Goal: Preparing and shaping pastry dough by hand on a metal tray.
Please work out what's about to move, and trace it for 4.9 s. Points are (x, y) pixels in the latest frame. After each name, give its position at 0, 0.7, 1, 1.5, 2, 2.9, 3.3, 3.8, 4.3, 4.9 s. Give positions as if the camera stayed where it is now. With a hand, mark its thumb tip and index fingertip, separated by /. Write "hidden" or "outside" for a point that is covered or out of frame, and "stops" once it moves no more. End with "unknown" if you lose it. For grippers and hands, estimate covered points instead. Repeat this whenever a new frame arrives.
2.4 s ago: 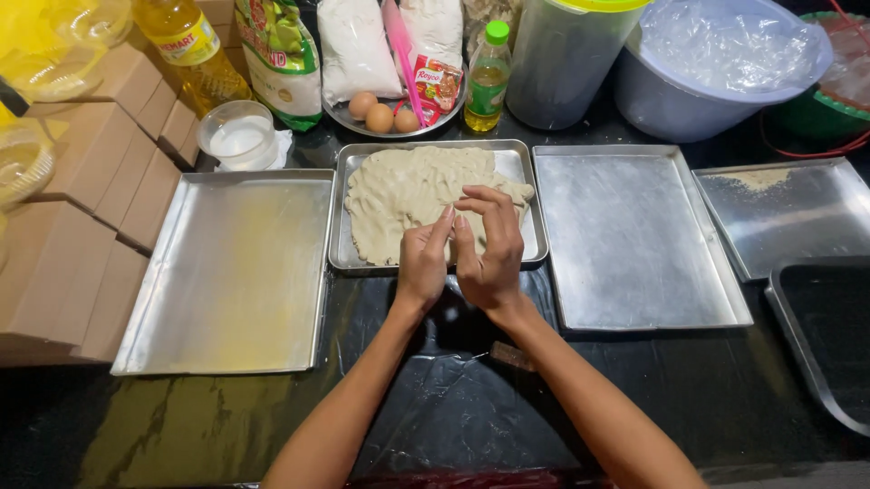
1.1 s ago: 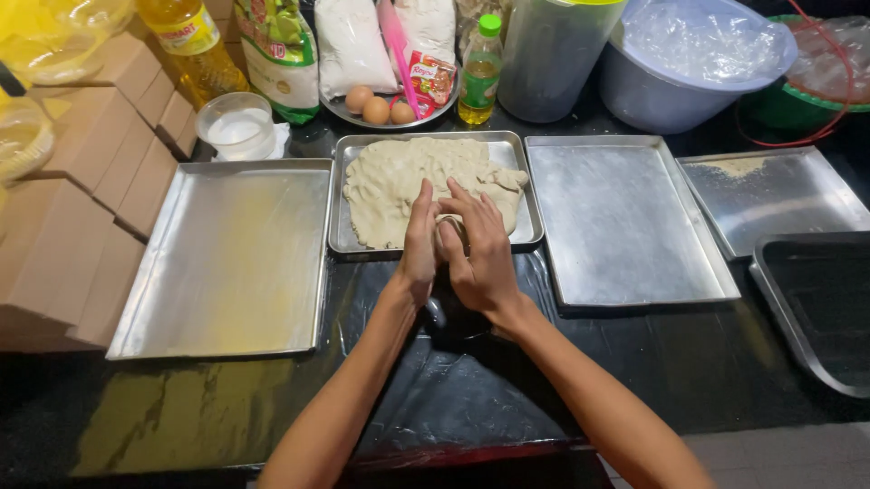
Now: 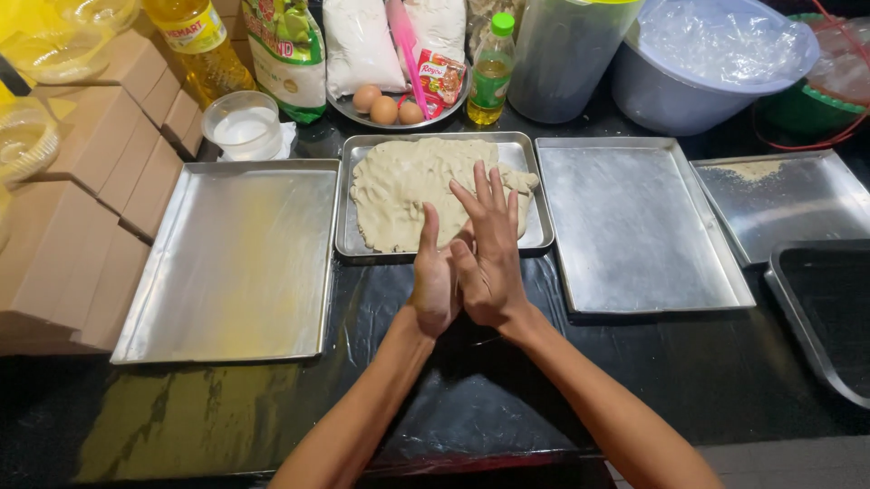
small beige dough ball: hidden (466, 272) (462, 269) (455, 265) (462, 259) (475, 249) (470, 248) (457, 239) (460, 237) (432, 230)
left hand: (421, 207)/(500, 205) (423, 210)/(499, 206) (368, 193)/(434, 165) (417, 206)/(478, 190) (451, 216)/(509, 221) (472, 235)/(463, 194) (471, 232)/(457, 193) (463, 228)/(459, 196) (462, 224)/(471, 212) (452, 220)/(456, 219)
right hand: (451, 243)/(454, 186) (465, 233)/(468, 176) (406, 275)/(416, 205) (457, 231)/(460, 178) (461, 235)/(466, 172) (458, 267)/(457, 225) (458, 270)/(453, 218) (480, 243)/(474, 213) (476, 233)/(472, 220) (504, 209)/(506, 198)

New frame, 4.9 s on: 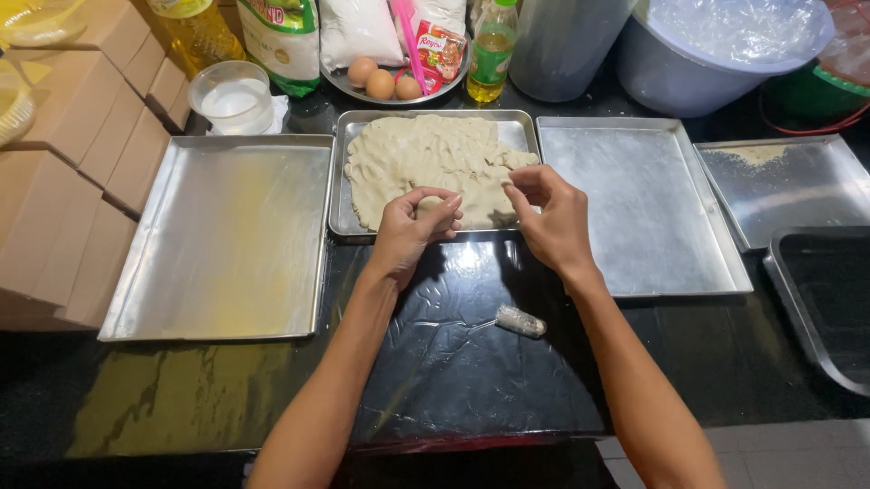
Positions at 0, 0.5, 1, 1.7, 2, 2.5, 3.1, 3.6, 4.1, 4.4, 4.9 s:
small beige dough ball: (432, 211) (452, 219) (458, 216) (458, 223) (459, 225) (462, 228) (470, 232) (470, 230) (460, 222) (463, 226) (454, 234)
left hand: (454, 200)/(457, 199) (453, 198)/(469, 201) (447, 194)/(465, 186) (474, 211)/(488, 223) (477, 212)/(487, 222) (487, 224)/(491, 225) (478, 209)/(497, 223) (464, 199)/(492, 217) (494, 227)/(489, 223) (492, 221)/(496, 225) (447, 188)/(469, 240)
right hand: (508, 189)/(510, 178) (497, 207)/(497, 196) (462, 244)/(462, 192) (468, 251)/(461, 188) (487, 228)/(484, 170) (503, 203)/(499, 175) (506, 197)/(499, 179) (513, 191)/(500, 179) (514, 190)/(501, 179) (511, 191)/(499, 184) (506, 194)/(494, 185)

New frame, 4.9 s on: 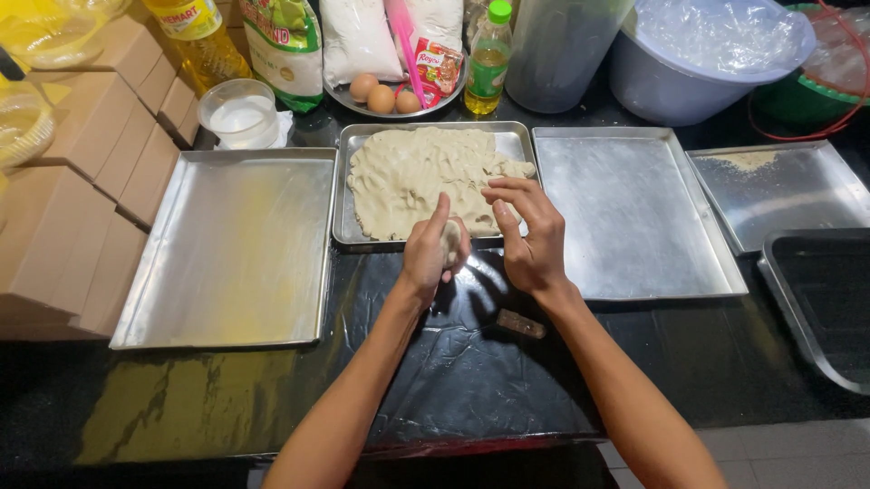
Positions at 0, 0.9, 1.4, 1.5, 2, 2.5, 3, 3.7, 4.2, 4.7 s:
small beige dough ball: (450, 242) (454, 233) (439, 241) (432, 240) (439, 238) (441, 230) (439, 245) hidden hidden hidden
left hand: (442, 197)/(465, 247) (476, 225)/(488, 211) (441, 201)/(452, 239) (427, 197)/(439, 240) (432, 203)/(450, 238) (465, 221)/(463, 211) (429, 199)/(447, 251) (425, 196)/(465, 188) (409, 199)/(497, 194) (436, 210)/(524, 216)
right hand: (499, 202)/(487, 193) (508, 202)/(491, 196) (500, 203)/(485, 200) (497, 204)/(484, 199) (493, 209)/(482, 199) (496, 209)/(485, 195) (477, 225)/(467, 205) (488, 210)/(490, 214) (423, 264)/(425, 199) (477, 220)/(474, 170)

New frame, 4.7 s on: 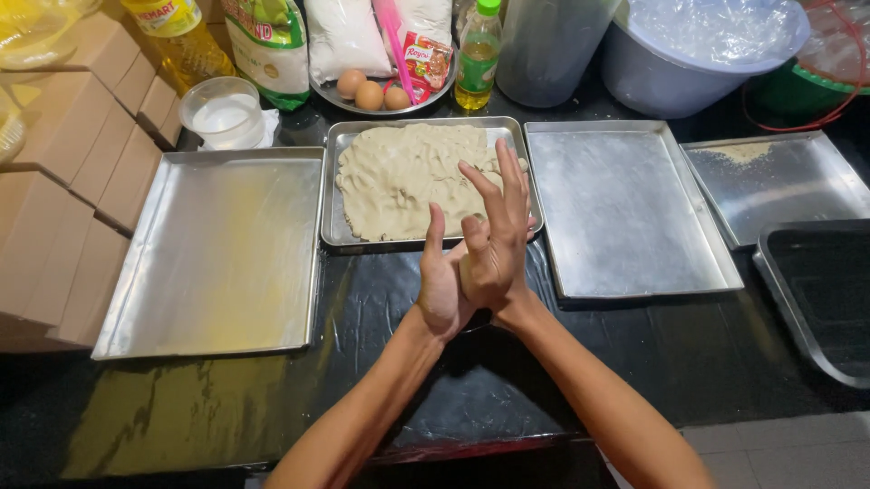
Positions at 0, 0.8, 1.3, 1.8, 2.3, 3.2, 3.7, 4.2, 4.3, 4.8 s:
small beige dough ball: hidden hidden (445, 253) (444, 249) (455, 252) (478, 257) (482, 221) (487, 220) (483, 230) hidden
left hand: (427, 208)/(517, 212) (471, 217)/(476, 207) (420, 199)/(452, 248) (421, 201)/(467, 189) (418, 196)/(459, 193) (404, 192)/(450, 185) (402, 194)/(447, 183) (399, 192)/(447, 187) (400, 192)/(447, 186) (376, 191)/(451, 180)
right hand: (468, 218)/(465, 166) (495, 208)/(491, 187) (483, 211)/(476, 202) (448, 236)/(446, 208) (490, 202)/(488, 213) (483, 212)/(460, 245) (466, 214)/(457, 205) (475, 205)/(448, 220) (487, 198)/(453, 219) (430, 270)/(409, 217)

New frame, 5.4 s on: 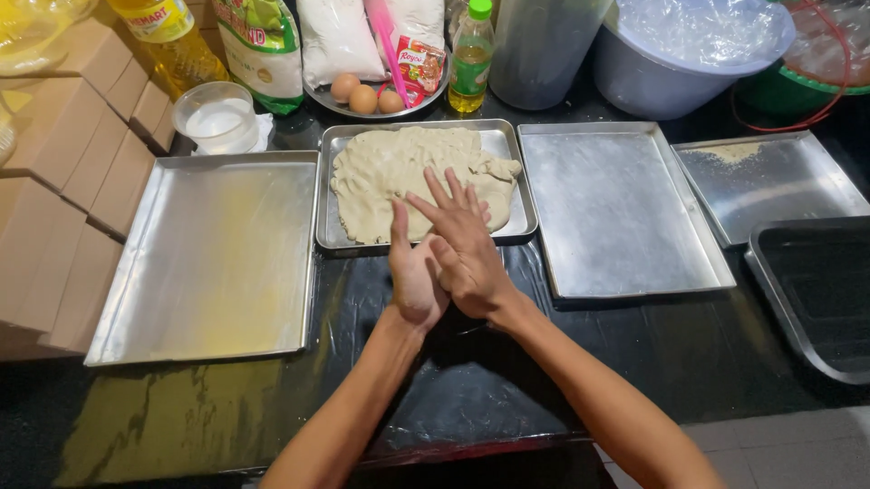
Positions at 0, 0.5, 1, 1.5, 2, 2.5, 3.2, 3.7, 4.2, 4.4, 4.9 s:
small beige dough ball: hidden hidden hidden hidden hidden hidden hidden (474, 268) (483, 266) (486, 265) (455, 226)
left hand: (388, 206)/(466, 191) (394, 205)/(470, 195) (364, 203)/(448, 186) (416, 208)/(501, 217) (364, 206)/(440, 187) (364, 207)/(454, 192) (374, 208)/(458, 190) (424, 215)/(495, 215) (433, 213)/(499, 218) (484, 242)/(508, 244) (468, 230)/(450, 182)
right hand: (431, 242)/(412, 193) (406, 289)/(409, 202) (408, 265)/(409, 198) (439, 245)/(435, 173) (385, 306)/(388, 220) (413, 264)/(413, 196) (425, 269)/(424, 198) (470, 225)/(470, 161) (449, 251)/(451, 178) (505, 206)/(496, 165) (462, 258)/(451, 201)

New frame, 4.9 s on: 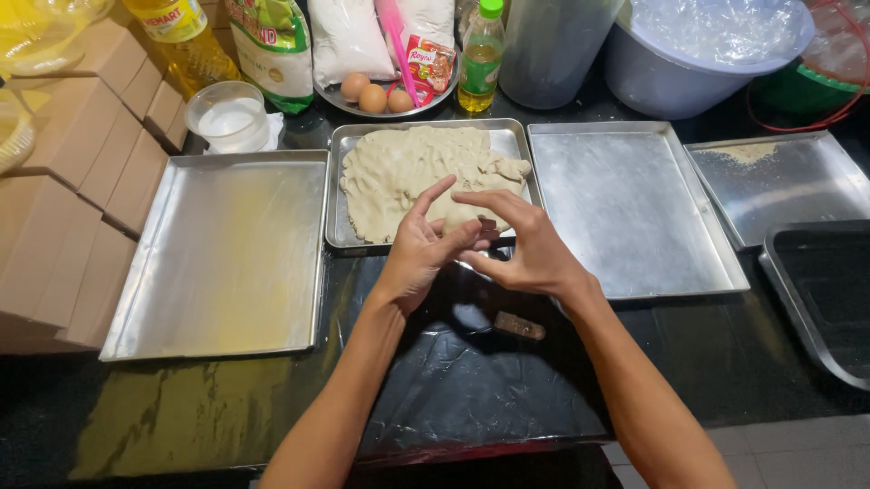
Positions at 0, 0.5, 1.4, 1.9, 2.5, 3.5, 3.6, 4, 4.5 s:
small beige dough ball: (462, 223) (472, 235) (474, 241) (466, 237) (468, 250) (470, 244) (469, 243) (469, 233) (473, 242)
left hand: (475, 227)/(458, 178) (471, 221)/(446, 176) (481, 234)/(454, 185) (479, 245)/(450, 181) (473, 232)/(450, 181) (488, 261)/(460, 178) (486, 259)/(459, 179) (478, 248)/(449, 181) (486, 264)/(457, 179)
right hand: (469, 255)/(458, 197) (455, 259)/(450, 198) (450, 251)/(458, 230) (451, 255)/(450, 222) (443, 269)/(433, 217) (458, 266)/(444, 230) (456, 268)/(441, 226) (452, 256)/(451, 219) (457, 261)/(447, 226)

